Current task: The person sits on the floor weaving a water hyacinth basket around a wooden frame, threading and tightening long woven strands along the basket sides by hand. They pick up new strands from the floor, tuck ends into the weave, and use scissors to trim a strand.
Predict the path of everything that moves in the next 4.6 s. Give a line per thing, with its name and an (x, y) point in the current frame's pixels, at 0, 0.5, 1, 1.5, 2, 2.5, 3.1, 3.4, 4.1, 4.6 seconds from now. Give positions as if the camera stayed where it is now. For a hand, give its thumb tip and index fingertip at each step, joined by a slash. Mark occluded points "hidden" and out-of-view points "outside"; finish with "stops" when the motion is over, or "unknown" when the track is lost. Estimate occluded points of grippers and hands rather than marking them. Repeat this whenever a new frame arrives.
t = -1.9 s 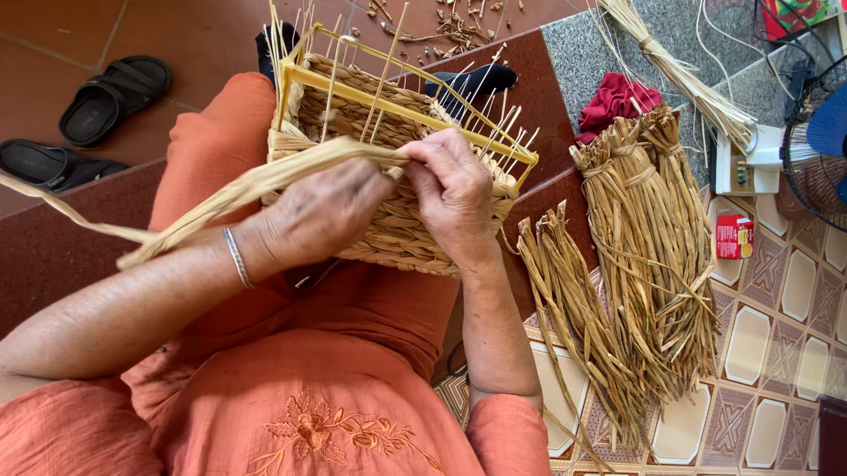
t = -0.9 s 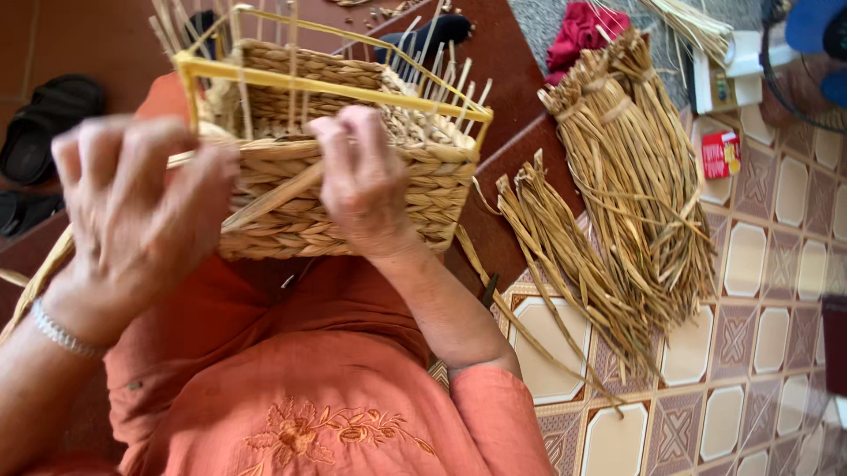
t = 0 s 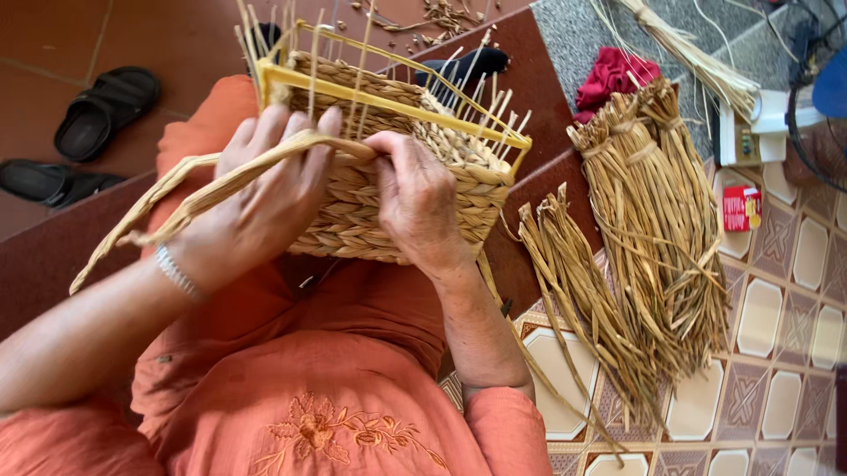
woven basket with yellow frame: (386, 165) (389, 156) (388, 155) (382, 154) hidden hidden (380, 154) (376, 145) (381, 143) (382, 142)
black metal scissors: hidden hidden hidden hidden (478, 345) (489, 333) (396, 253) (376, 228) stops
medium water hyacinth strand: (225, 185) (120, 219) (276, 206) (273, 193) stops
short water hyacinth strand: (139, 212) (183, 150) (270, 136) (225, 128) hidden hidden (169, 126) (172, 115) (200, 86) (205, 89)
left hand: (310, 163)/(323, 113) (318, 167)/(341, 158) (263, 140)/(248, 131) (239, 134)/(237, 112) unknown
right hand: (373, 154)/(371, 145) (368, 134)/(370, 126) (352, 135)/(358, 134) (462, 172)/(473, 162) (485, 338)/(491, 336) (472, 337)/(492, 334) (457, 281)/(371, 228) (443, 244)/(345, 208) (437, 239)/(342, 206) (389, 229)/(342, 205)

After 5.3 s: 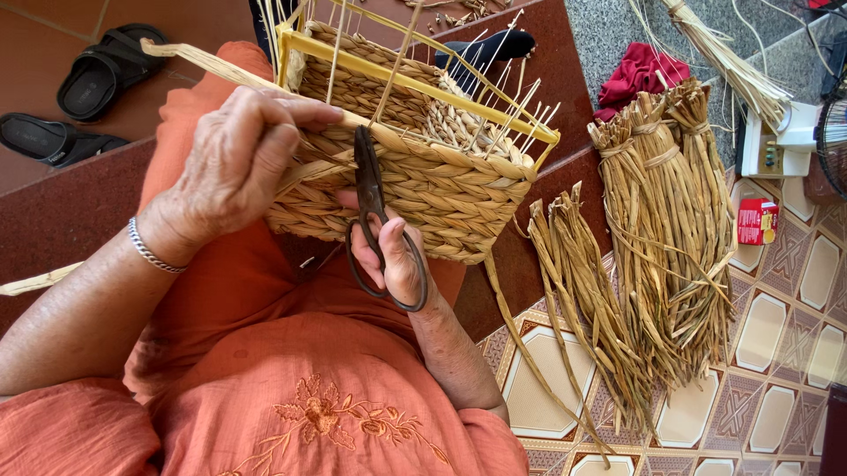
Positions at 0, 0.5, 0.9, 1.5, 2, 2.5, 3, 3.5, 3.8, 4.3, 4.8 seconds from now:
woven basket with yellow frame: (408, 143) (403, 143) (400, 137) (388, 135) (371, 132) (382, 135) (378, 131) (387, 131) (389, 135) (389, 147) (396, 130)
black metal scissors: (379, 222) (525, 311) (475, 339) hidden hidden hidden hidden hidden hidden hidden hidden
medium water hyacinth strand: (302, 175) (302, 175) (302, 175) (210, 198) (167, 165) (119, 128) (232, 149) (222, 148) (239, 141) (202, 10) outside
short water hyacinth strand: (232, 73) (265, 87) (101, 82) (247, 112) (93, 67) (80, 124) (270, 77) (187, 81) (161, 57) (127, 55) (99, 48)
left hand: (300, 129)/(298, 128) (210, 70)/(215, 45) (256, 104)/(249, 93) (234, 129)/(222, 107) (204, 109)/(219, 93) (309, 75)/(308, 81) (252, 85)/(237, 31) (241, 78)/(224, 39) (207, 159)/(197, 132) (240, 123)/(243, 96) (283, 62)/(307, 42)
right hand: (400, 226)/(345, 194) (508, 296)/(533, 288) (469, 328)/(498, 319) (342, 127)/(325, 100) (330, 123)/(328, 98) (355, 107)/(345, 89) (328, 107)/(329, 97) (327, 87)/(351, 74) (320, 100)/(300, 78) (287, 104)/(297, 75) (246, 99)/(299, 74)

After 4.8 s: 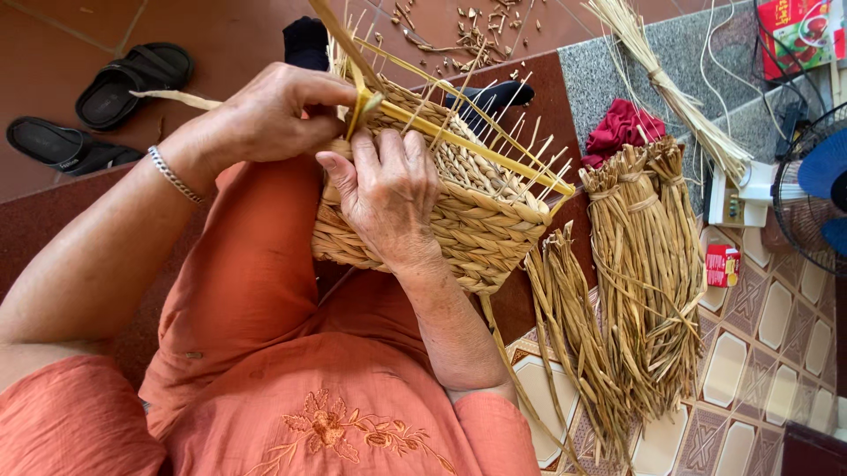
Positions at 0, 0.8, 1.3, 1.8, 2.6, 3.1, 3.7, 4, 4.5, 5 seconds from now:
woven basket with yellow frame: (439, 185) (431, 188) (418, 199) (405, 209) (432, 191) (432, 187) (423, 174) (422, 178) stops
medium water hyacinth strand: (341, 40) (307, 76) hidden hidden (252, 94) (252, 94) (138, 28) (173, 40) (217, 22) (246, 30)
short water hyacinth strand: (192, 100) (287, 145) hidden hidden (244, 135) (244, 135) (167, 107) (158, 95) (168, 94) (164, 81)
long water hyacinth strand: hidden hidden (568, 364) (569, 349) (210, 256) (196, 162) (180, 56) (180, 72) (165, 64) (131, 14)
left hand: (349, 123)/(371, 108) (283, 87)/(289, 101) unknown
right hand: (320, 154)/(359, 132) (553, 259)/(560, 253) (531, 299)/(545, 293) (540, 294)/(535, 294) (483, 249)/(534, 228) (435, 221)/(439, 211) (367, 138)/(369, 118) (374, 125)/(372, 116) (363, 122)/(360, 110) (345, 117)/(368, 123)

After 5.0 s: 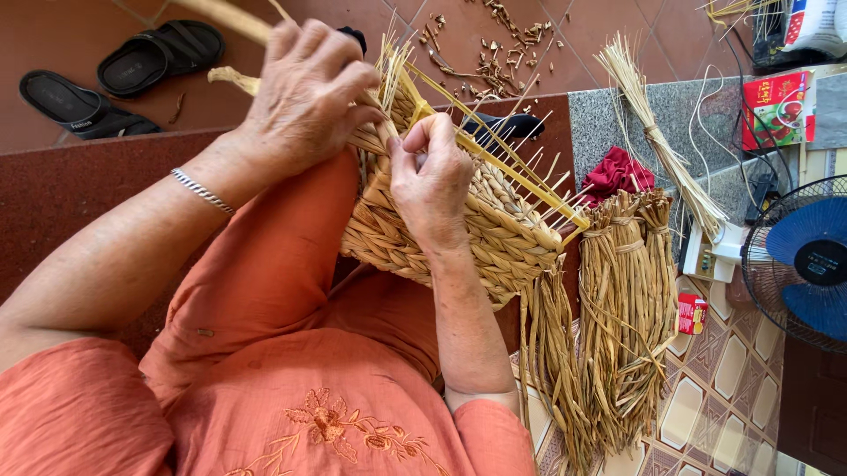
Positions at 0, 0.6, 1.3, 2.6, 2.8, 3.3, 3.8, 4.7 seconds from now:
woven basket with yellow frame: (453, 205) (419, 144) (338, 179) (361, 189) (364, 192) (353, 187) (348, 188) (360, 186)
medium water hyacinth strand: (320, 44) (351, 57) (318, 162) (335, 200) (345, 233) (338, 208) (348, 210) (341, 213)
short water hyacinth strand: (238, 79) (328, 167) (377, 214) hidden hidden (426, 255) (406, 261) (363, 272)
long water hyacinth strand: (238, 20) (430, 46) (286, 321) (356, 295) (352, 307) (338, 311) (363, 305) (400, 142)
left hand: (370, 110)/(368, 83) (258, 108)/(236, 76) (232, 211)/(191, 177) (485, 221)/(483, 218) (474, 242)/(488, 221) (428, 207)/(434, 205) (453, 273)/(480, 252) (478, 189)/(476, 191)
right hand: (391, 136)/(413, 145) (545, 138)/(578, 156) (490, 209)/(487, 198) (483, 200)/(484, 200) (476, 208)/(475, 207) (482, 200)/(480, 205) (477, 195)/(474, 193) (480, 205)/(481, 198)

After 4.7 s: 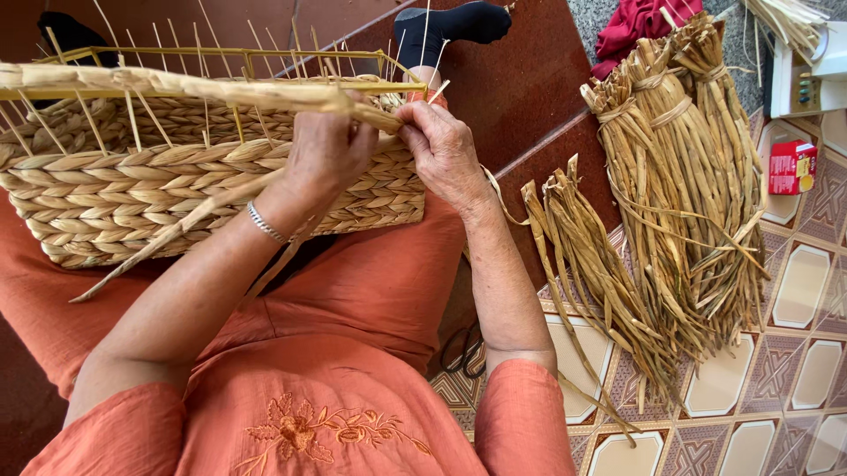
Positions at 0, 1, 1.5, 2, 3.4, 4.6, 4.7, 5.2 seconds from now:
woven basket with yellow frame: (212, 165) (213, 165) (215, 161) (214, 158) (205, 160) (224, 125) (216, 121) (204, 156)
medium water hyacinth strand: (212, 205) (353, 197) (164, 288) hidden hidden hidden hidden hidden
short water hyacinth strand: (281, 262) (361, 268) (342, 261) (126, 155) hidden hidden hidden hidden
long water hyacinth strand: (199, 89) (187, 211) (182, 166) (165, 178) (297, 238) (308, 195) outside (151, 169)
left hand: (376, 107)/(378, 110) (328, 172)/(317, 177) (372, 213)/(340, 173) (305, 159)/(308, 158) (316, 148)/(328, 108) (294, 144)/(302, 111) (322, 166)/(328, 135) (285, 166)/(288, 145)
right hand: (402, 125)/(397, 116) (379, 119)/(392, 126) (378, 112)/(393, 100) (380, 150)/(364, 126) (366, 145)/(364, 134) (360, 88)/(379, 59) (361, 90)/(368, 65) (363, 146)/(350, 121)

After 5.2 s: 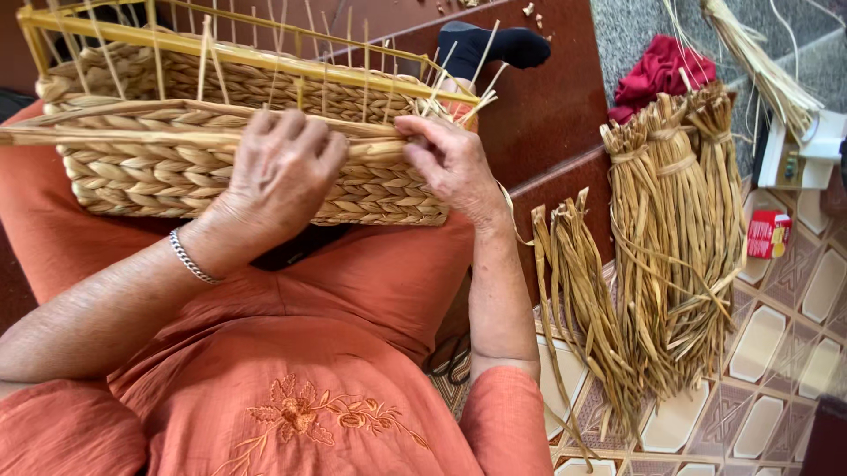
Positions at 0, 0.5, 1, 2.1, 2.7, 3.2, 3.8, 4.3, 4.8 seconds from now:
woven basket with yellow frame: (251, 132) (257, 135) (257, 133) (259, 136) (263, 134) (266, 142) (261, 134) (255, 125) (261, 127)
long water hyacinth strand: (199, 136) (194, 90) (191, 125) (236, 160) (240, 160) (209, 130) (217, 130) (341, 41) (367, 48)
left hand: (325, 156)/(332, 137) (338, 133)/(350, 115) (336, 145)/(326, 140) (396, 174)/(396, 130) (413, 159)/(422, 127) unknown
right hand: (403, 152)/(397, 125) (405, 158)/(396, 127) (410, 142)/(403, 118) (403, 143)/(404, 122) (401, 140)/(409, 118) (399, 142)/(393, 127) (397, 154)/(389, 126) (398, 128)/(405, 120) (405, 124)/(405, 115)

